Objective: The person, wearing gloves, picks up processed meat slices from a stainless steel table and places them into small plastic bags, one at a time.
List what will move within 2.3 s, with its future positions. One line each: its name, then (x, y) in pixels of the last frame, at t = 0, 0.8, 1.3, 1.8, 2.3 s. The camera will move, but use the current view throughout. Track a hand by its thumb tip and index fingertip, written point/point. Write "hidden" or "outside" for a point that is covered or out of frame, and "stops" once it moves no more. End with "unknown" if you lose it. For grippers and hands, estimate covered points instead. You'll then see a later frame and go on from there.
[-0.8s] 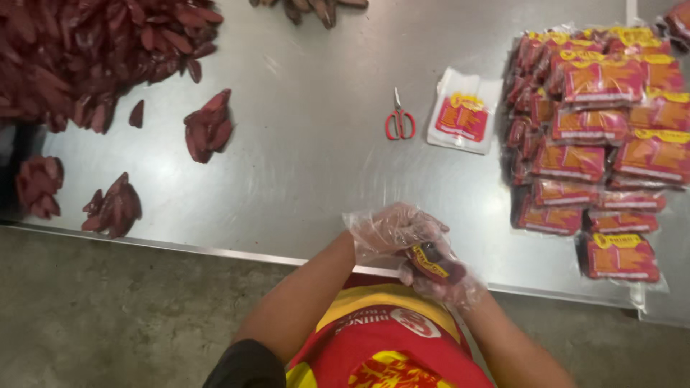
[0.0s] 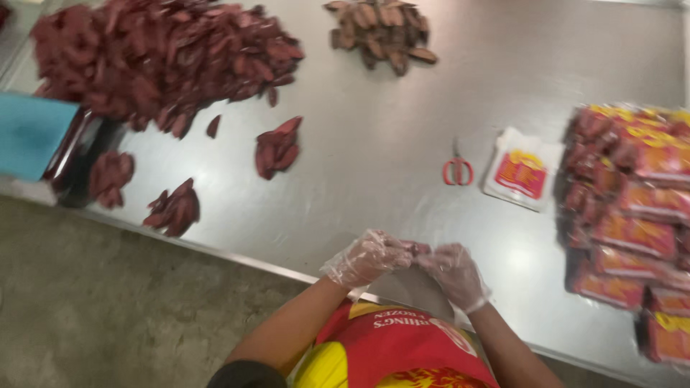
filled red and yellow bag of meat slices: (416, 254) (431, 275) (458, 294) (639, 361) (644, 342)
left hand: (406, 262)/(412, 257) (417, 278)/(429, 260) (460, 285)/(460, 266) (609, 365)/(635, 349) (381, 204)/(363, 185)
right hand: (427, 267)/(422, 262) (437, 266)/(440, 249) (473, 289)/(471, 283) (646, 357)/(676, 351) (653, 341)/(667, 334)

